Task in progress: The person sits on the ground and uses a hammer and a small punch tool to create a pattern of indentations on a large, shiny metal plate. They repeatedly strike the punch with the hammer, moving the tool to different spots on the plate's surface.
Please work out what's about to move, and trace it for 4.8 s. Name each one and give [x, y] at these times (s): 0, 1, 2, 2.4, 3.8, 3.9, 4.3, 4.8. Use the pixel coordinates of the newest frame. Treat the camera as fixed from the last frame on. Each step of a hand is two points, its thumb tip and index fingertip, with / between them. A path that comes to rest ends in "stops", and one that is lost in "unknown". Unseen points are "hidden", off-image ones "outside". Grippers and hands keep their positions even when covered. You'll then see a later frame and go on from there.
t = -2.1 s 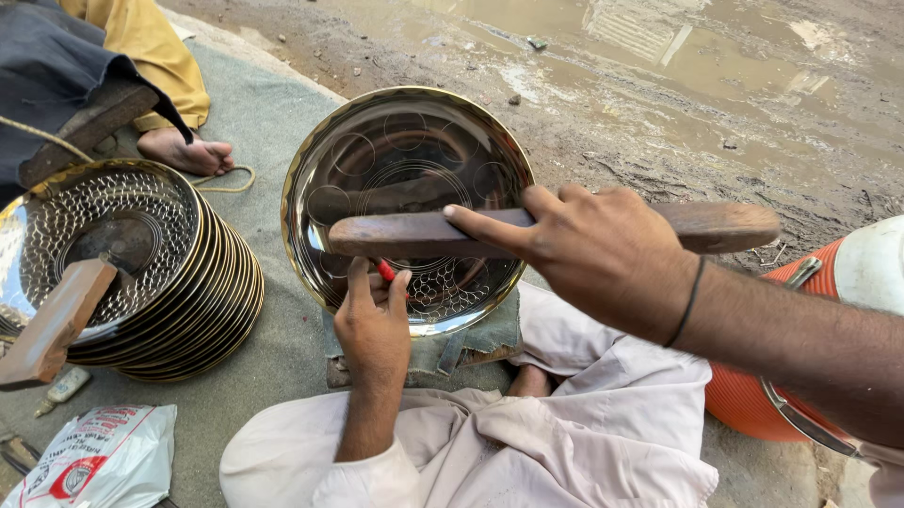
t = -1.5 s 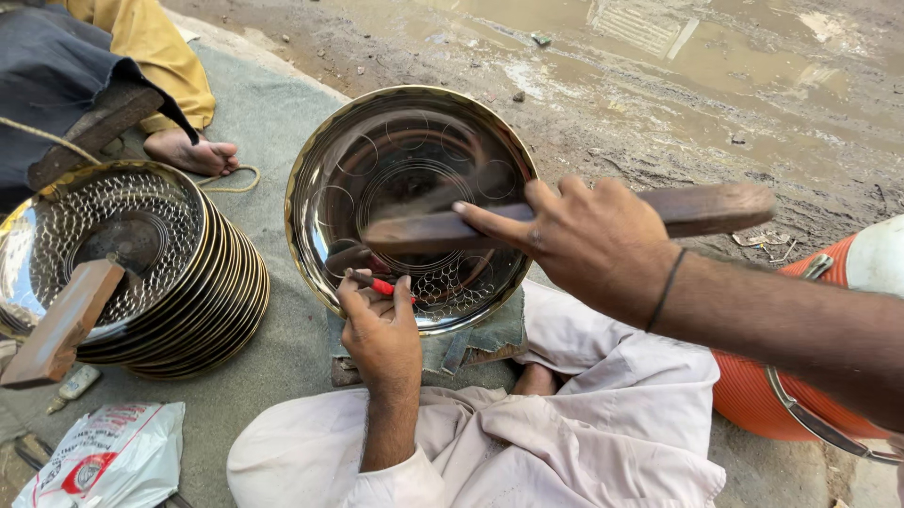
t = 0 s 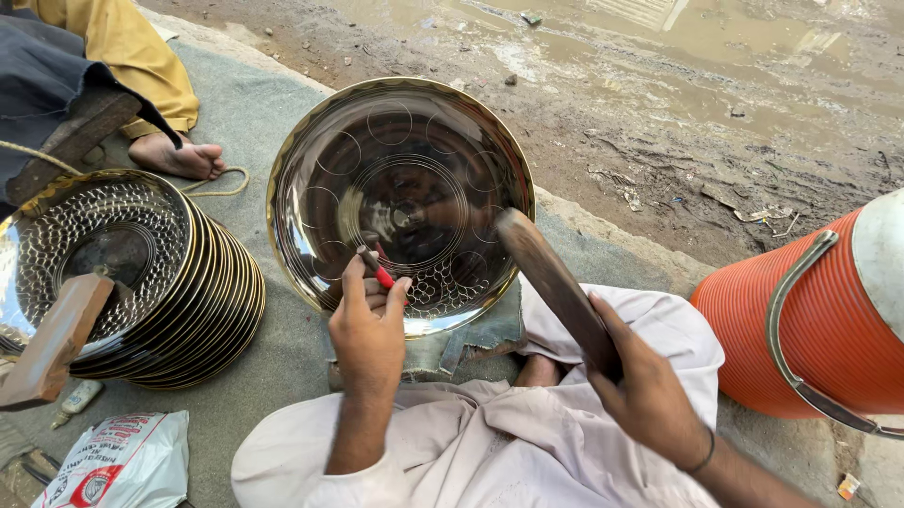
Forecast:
dark wooden striking stick: [576, 319] [593, 335] [560, 241] [554, 202] [623, 381] [639, 379] [600, 301] [565, 206]
small metal punch with red grip: [380, 274] [459, 272] [387, 287] [393, 286] [488, 294] [488, 298] [467, 266] [415, 266]
left hand: [407, 280]/[370, 250] [462, 287]/[480, 240] [409, 290]/[360, 272] [414, 286]/[376, 269] [477, 311]/[503, 279] [476, 314]/[502, 286] [468, 285]/[475, 242] [438, 278]/[405, 246]
right hand: [591, 372]/[600, 293] [590, 394]/[596, 309] [542, 250]/[478, 210] [495, 226]/[421, 200] [608, 436]/[641, 358] [609, 430]/[640, 353] [604, 358]/[615, 277] [606, 220]/[526, 174]

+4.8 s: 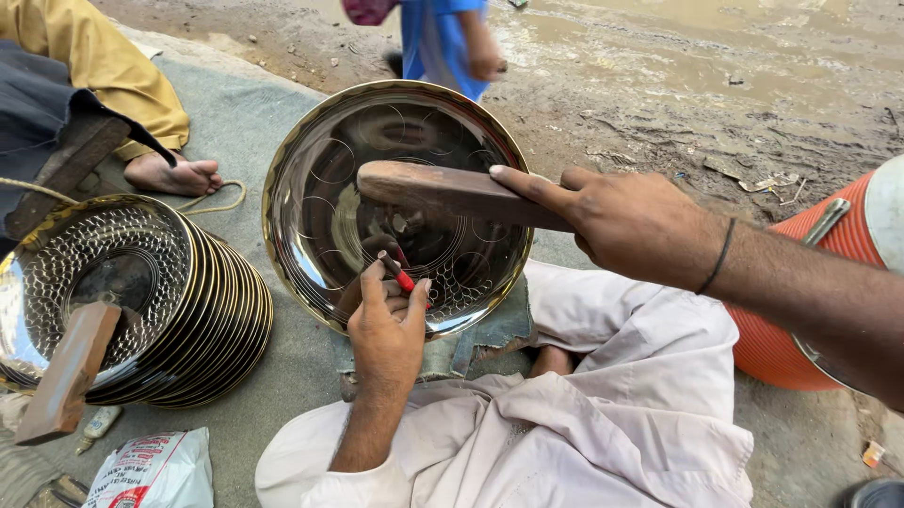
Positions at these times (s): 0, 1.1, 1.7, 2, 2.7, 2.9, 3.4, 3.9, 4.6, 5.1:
dark wooden striking stick: [544, 205] [591, 319] [636, 352] [590, 330] [560, 203] [567, 170] [573, 217] [618, 322] [588, 231] [561, 156]
small metal punch with red grip: [403, 278] [448, 290] [472, 286] [467, 281] [402, 272] [398, 267] [430, 262] [461, 269] [434, 253] [402, 253]
left hand: [426, 287]/[391, 259] [444, 311]/[460, 269] [464, 300]/[492, 267] [459, 302]/[481, 265] [423, 281]/[394, 252] [421, 280]/[391, 251] [442, 279]/[422, 234] [460, 289]/[478, 243] [438, 270]/[439, 220] [421, 261]/[390, 235]
right hand: [587, 215]/[501, 177] [591, 376]/[596, 290] [604, 400]/[641, 332] [605, 387]/[610, 308] [572, 217]/[480, 181] [550, 188]/[469, 160] [604, 253]/[529, 177] [622, 374]/[632, 289] [611, 279]/[583, 211] [567, 173]/[488, 151]

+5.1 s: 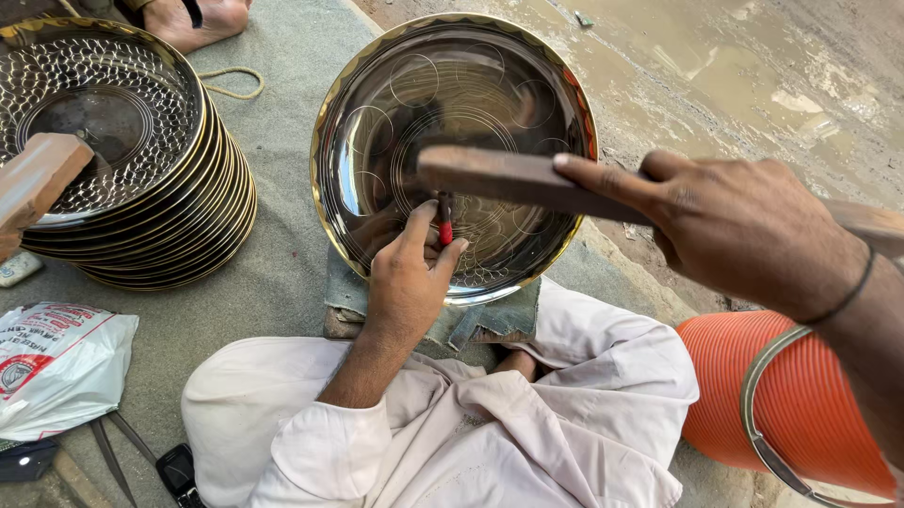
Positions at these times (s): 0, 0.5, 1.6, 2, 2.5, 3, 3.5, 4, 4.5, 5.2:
dark wooden striking stick: [657, 200] [655, 193] [614, 304] [634, 199] [602, 183] [638, 203] [624, 189] [581, 196] [603, 203] [547, 243]
small metal punch with red grip: [445, 227] [446, 229] [500, 247] [454, 217] [417, 222] [467, 213] [421, 232] [388, 240] [373, 224] [420, 229]
shiny gold-rimmed metal plate: [453, 159] [453, 159] [453, 159] [453, 159] [453, 159] [453, 159] [453, 159] [453, 159] [453, 159] [457, 183]
left hand: [461, 243]/[441, 204] [463, 244]/[440, 205] [479, 256]/[514, 231] [466, 236]/[447, 189] [444, 229]/[412, 197] [469, 238]/[466, 187] [440, 236]/[413, 221] [417, 232]/[378, 220] [394, 242]/[364, 188] [423, 242]/[414, 207]
right hand: [653, 218]/[585, 165] [664, 217]/[597, 154] [622, 342]/[633, 285] [650, 231]/[599, 160] [634, 213]/[566, 130] [645, 247]/[622, 152] [615, 194]/[533, 155] [612, 229]/[548, 142] [557, 240]/[625, 188] [510, 278]/[551, 224]

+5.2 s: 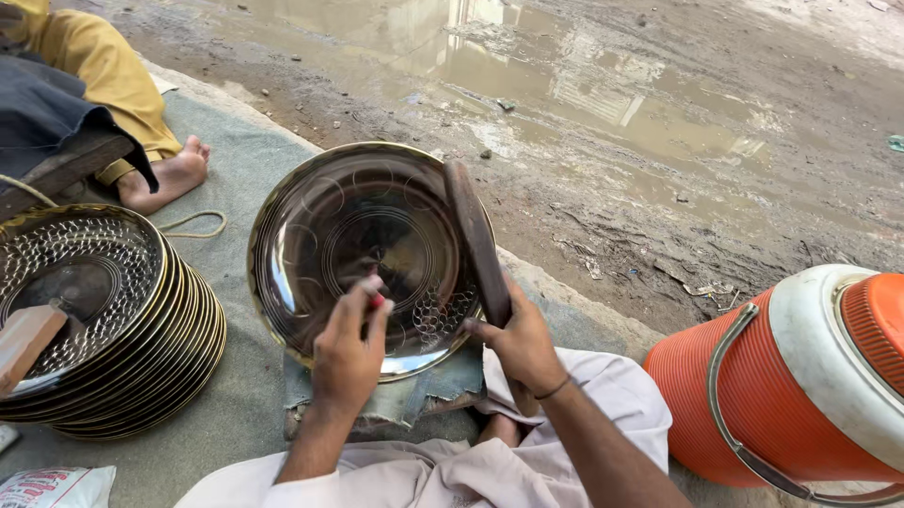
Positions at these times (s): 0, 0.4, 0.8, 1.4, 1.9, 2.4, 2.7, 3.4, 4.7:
dark wooden striking stick: [490, 285] [517, 351] [555, 404] [558, 311] [550, 267] [573, 297] [575, 382] [556, 265] [590, 364]
small metal punch with red grip: [376, 299] [370, 285] [443, 280] [425, 272] [386, 286] [441, 279] [451, 299] [412, 270] [457, 294]
shiny gold-rimmed metal plate: [373, 261] [408, 246] stops
left hand: [382, 310]/[366, 282] [390, 302]/[371, 264] [438, 294]/[453, 255] [431, 291]/[428, 248] [406, 287]/[381, 266] [442, 293]/[447, 250] [444, 310]/[469, 281] [421, 283]/[406, 247] [449, 313]/[471, 281]
right hand: [467, 323]/[490, 268] [494, 370]/[515, 327] [527, 429]/[556, 372] [562, 349]/[558, 269] [559, 277]/[458, 235] [581, 348]/[576, 253] [565, 427]/[586, 341] [572, 300]/[527, 218] [582, 422]/[591, 336]

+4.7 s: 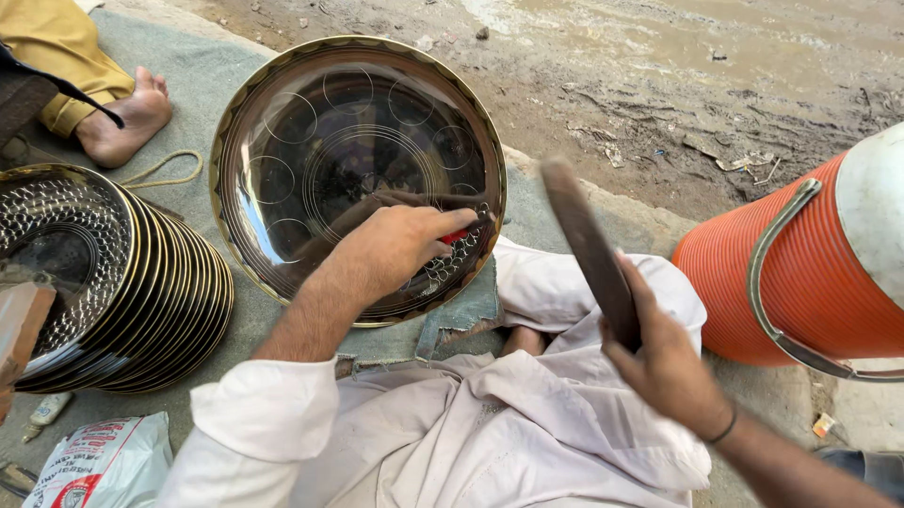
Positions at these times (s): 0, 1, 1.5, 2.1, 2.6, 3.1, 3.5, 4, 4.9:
dark wooden striking stick: [610, 289] [540, 153] [590, 163] [613, 308] [562, 165] [520, 155] [543, 135] [621, 292] [507, 149]
small metal punch with red grip: [456, 233] [377, 246] [414, 218] [464, 247] [402, 228] [379, 249] [404, 227] [460, 243] [381, 247]
left hand: [450, 254]/[470, 215] [401, 243]/[371, 238] [430, 237]/[407, 189] [451, 270]/[471, 233] [423, 243]/[401, 210] [407, 249]/[367, 233] [425, 240]/[397, 198] [456, 266]/[472, 221] [408, 251]/[375, 232]
right hand: [605, 349]/[610, 259] [527, 166]/[412, 147] [594, 189]/[520, 110] [621, 361]/[614, 271] [605, 224]/[531, 142] [560, 169]/[448, 119] [583, 199]/[510, 95] [620, 338]/[622, 243] [559, 153]/[450, 134]

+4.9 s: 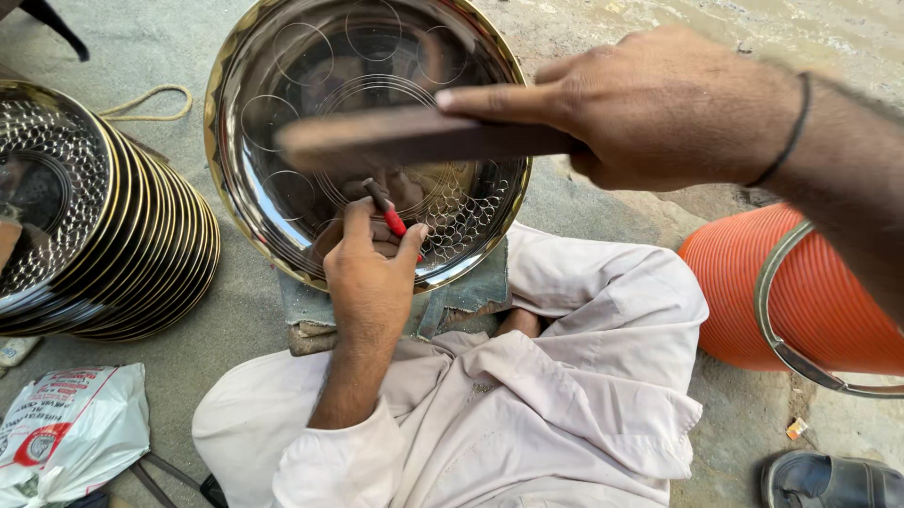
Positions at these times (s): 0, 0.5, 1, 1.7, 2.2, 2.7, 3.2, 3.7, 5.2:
dark wooden striking stick: [544, 130] [592, 151] [638, 282] [610, 222] [544, 136] [536, 128] [654, 278] [594, 243] [558, 185]
small metal punch with red grip: [394, 220] [430, 198] [474, 230] [458, 230] [393, 224] [408, 216] [481, 244] [454, 224] [447, 170]
left hand: [422, 227]/[389, 204] [449, 226]/[427, 175] [471, 255]/[491, 206] [460, 252]/[466, 207] [420, 236]/[396, 217] [426, 235]/[408, 190] [470, 266]/[503, 223] [457, 245]/[462, 188] [446, 197]/[441, 133]
right hand: [598, 140]/[484, 106] [623, 216]/[561, 105] [629, 345]/[633, 248] [620, 277]/[607, 197] [576, 147]/[473, 78] [520, 206]/[558, 118] [605, 330]/[658, 257] [615, 275]/[612, 198] [529, 234]/[565, 155]

